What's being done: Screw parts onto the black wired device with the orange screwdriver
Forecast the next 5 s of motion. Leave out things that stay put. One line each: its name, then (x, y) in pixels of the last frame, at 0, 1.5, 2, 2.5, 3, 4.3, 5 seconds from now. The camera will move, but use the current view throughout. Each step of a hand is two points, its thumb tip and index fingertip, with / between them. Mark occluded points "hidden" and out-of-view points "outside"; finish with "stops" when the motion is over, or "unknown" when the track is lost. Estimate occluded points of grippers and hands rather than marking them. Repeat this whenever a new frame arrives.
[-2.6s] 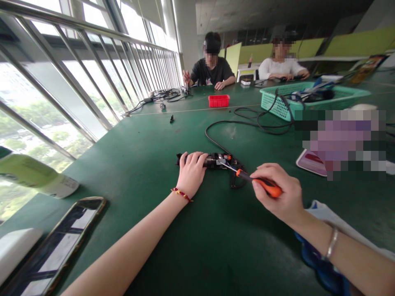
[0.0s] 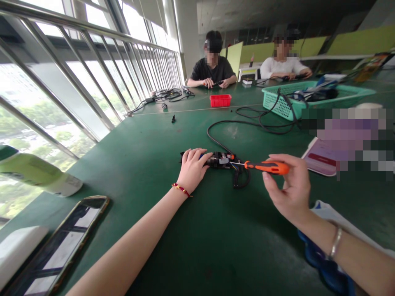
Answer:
left hand: (207, 165)/(212, 155) (211, 181)/(209, 167) stops
right hand: (262, 174)/(271, 159) (263, 174)/(270, 161) (263, 173)/(268, 163) (262, 172)/(268, 161) (262, 173)/(268, 162) (262, 174)/(266, 164) (261, 174)/(264, 166)

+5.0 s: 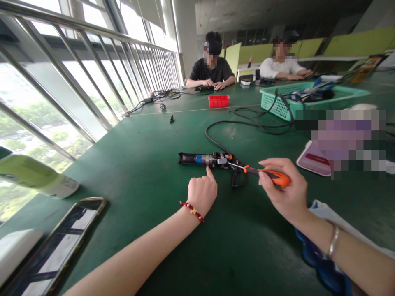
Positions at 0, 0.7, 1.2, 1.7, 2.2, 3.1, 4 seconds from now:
left hand: (210, 182)/(208, 167) (210, 182)/(209, 167) (210, 182)/(209, 167) (211, 182)/(209, 167) (212, 181)/(208, 168) (214, 178)/(211, 160) (214, 177)/(212, 158)
right hand: (260, 174)/(262, 166) (260, 174)/(267, 160) (261, 173)/(265, 162) (259, 175)/(263, 166) (260, 174)/(266, 161) (261, 173)/(269, 158) (271, 169)/(266, 160)

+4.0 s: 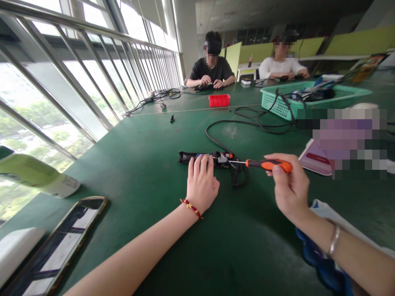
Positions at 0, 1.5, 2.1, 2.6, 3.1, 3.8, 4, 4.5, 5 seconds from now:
orange and black screwdriver: (261, 164) (260, 174) (251, 185) (255, 177) (253, 177) (251, 177) (251, 170) (259, 162) (250, 167)
black wired device: (214, 160) (214, 160) (213, 161) (192, 154) (148, 148) (153, 148) (155, 145) (228, 171) (224, 163)
left hand: (214, 176)/(213, 158) (215, 176)/(214, 158) (209, 165)/(199, 150) (193, 158)/(183, 156) (151, 151)/(139, 151) (153, 151)/(150, 146) (156, 150)/(152, 145) (225, 177)/(224, 166) (165, 152)/(168, 140)
right hand: (272, 168)/(267, 160) (261, 175)/(258, 170) (247, 196)/(244, 191) (253, 183)/(246, 181) (252, 183)/(244, 182) (250, 183)/(243, 180) (248, 181)/(244, 176) (253, 169)/(251, 161) (248, 174)/(243, 165)

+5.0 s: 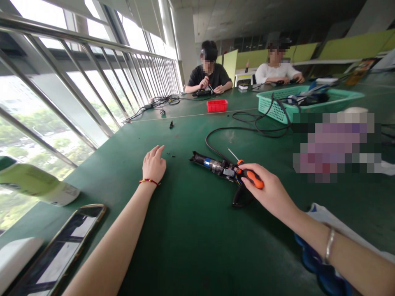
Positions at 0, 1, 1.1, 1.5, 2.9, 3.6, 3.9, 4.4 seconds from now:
orange and black screwdriver: (247, 172) (249, 170) (249, 170) (249, 170) (239, 170) (241, 169) (240, 165) (240, 168)
left hand: (164, 159)/(167, 146) (204, 180)/(209, 182) (208, 181)/(211, 182) (212, 179)/(212, 179) (218, 174)/(220, 173) (213, 181)/(211, 177) stops
right hand: (245, 179)/(240, 171) (247, 178)/(242, 169) (247, 178)/(242, 169) (247, 178)/(242, 169) (238, 188)/(235, 170) (238, 188)/(236, 163) (239, 182)/(235, 169) (251, 171)/(239, 167)

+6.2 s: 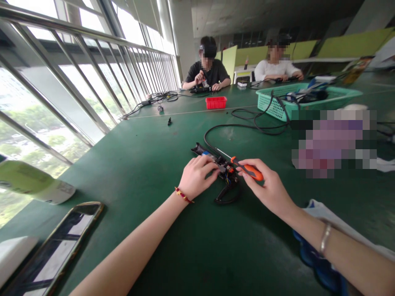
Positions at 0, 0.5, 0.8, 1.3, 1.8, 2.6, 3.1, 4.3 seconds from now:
orange and black screwdriver: (243, 167) (249, 174) (252, 173) (249, 173) (250, 172) (248, 177) stops
black wired device: (219, 164) (217, 165) (209, 160) (209, 162) (208, 161) stops
left hand: (217, 171)/(218, 167) (211, 171)/(210, 154) (207, 168)/(201, 155) (201, 167)/(201, 152) (201, 168)/(200, 157) (199, 166)/(199, 155) stops
right hand: (244, 175)/(240, 166) (251, 178)/(249, 172) (254, 175)/(252, 172) (250, 176)/(248, 171) (253, 173)/(251, 172) (250, 180)/(252, 171) (249, 179)/(252, 166) (249, 181)/(251, 167)

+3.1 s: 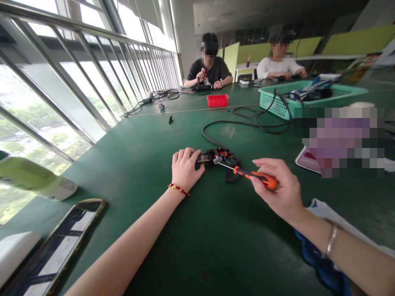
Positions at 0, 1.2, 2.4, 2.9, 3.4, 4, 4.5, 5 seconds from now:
right hand: (251, 178)/(254, 165) (251, 180)/(253, 166) (251, 181)/(255, 163) (250, 181)/(253, 167) (249, 181)/(250, 172) (252, 179)/(256, 164) (253, 179)/(257, 163) (250, 180)/(254, 165)

